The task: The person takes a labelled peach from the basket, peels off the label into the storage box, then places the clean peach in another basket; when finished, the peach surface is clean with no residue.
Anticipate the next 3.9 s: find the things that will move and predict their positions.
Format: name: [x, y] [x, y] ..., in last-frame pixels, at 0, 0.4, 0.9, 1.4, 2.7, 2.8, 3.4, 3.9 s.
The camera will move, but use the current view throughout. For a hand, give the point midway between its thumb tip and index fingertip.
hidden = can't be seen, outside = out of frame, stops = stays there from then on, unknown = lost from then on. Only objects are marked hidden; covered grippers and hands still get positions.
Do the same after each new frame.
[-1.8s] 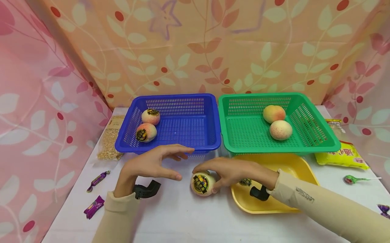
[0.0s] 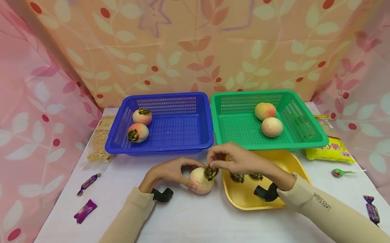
pale peach with red blush: [201, 181] [201, 180] [201, 181] [201, 182] [252, 107] [256, 102] [251, 110] [249, 113]
round black and gold label: [211, 173] [240, 175] [243, 192] [244, 196] stops
left hand: [201, 180] [200, 179] [200, 179] [200, 181] [251, 104] [255, 100] [251, 107] [250, 110]
right hand: [210, 168] [236, 170] [242, 187] [246, 191] [309, 126] stops

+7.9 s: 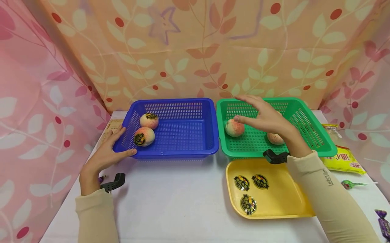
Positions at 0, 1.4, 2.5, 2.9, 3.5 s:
reddish peach: [144, 136] [144, 136] [147, 134] [150, 133] [154, 125]
round black and gold label: [140, 139] [140, 139] [143, 137] [146, 136] [151, 126]
right hand: [235, 107] [151, 123] [146, 135] [146, 135] [152, 126]

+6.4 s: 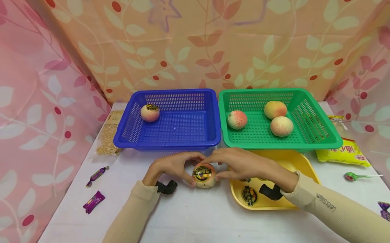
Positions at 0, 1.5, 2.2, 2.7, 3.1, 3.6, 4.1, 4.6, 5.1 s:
reddish peach: [204, 175] [210, 176] [209, 176] [209, 177] [218, 176] [249, 122] [270, 98] [268, 105] [263, 110]
round black and gold label: [202, 173] [262, 183] [270, 191] stops
left hand: [202, 176] [207, 176] [207, 176] [206, 178] [214, 174] [243, 121] [268, 97] [268, 103] [263, 109]
right hand: [207, 174] [256, 179] [270, 192] [275, 190] [302, 154] [320, 130] stops

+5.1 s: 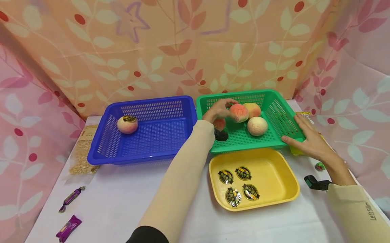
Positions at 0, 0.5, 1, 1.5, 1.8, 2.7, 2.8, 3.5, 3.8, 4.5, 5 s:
reddish peach: [238, 113] [235, 116] [231, 118] stops
left hand: [239, 111] [235, 114] [236, 110] [240, 104] [211, 112] [110, 132] [110, 133] [105, 141] stops
right hand: [291, 126] [291, 125] [291, 126] [291, 126] [292, 126] [232, 108] [216, 108] [149, 108] [139, 111] [128, 117] [123, 125]

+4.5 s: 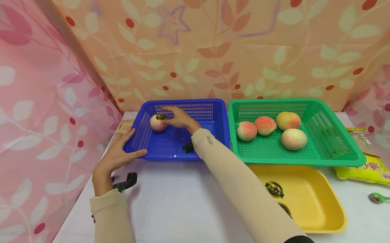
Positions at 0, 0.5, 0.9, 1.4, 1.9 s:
cream and pink peach: [159, 122] [158, 125] [160, 124] [160, 126] [166, 115]
round black and gold label: [161, 117] [160, 122] [163, 122] [163, 122] [168, 109]
right hand: [160, 116] [155, 122] [159, 124] [158, 123] [164, 110]

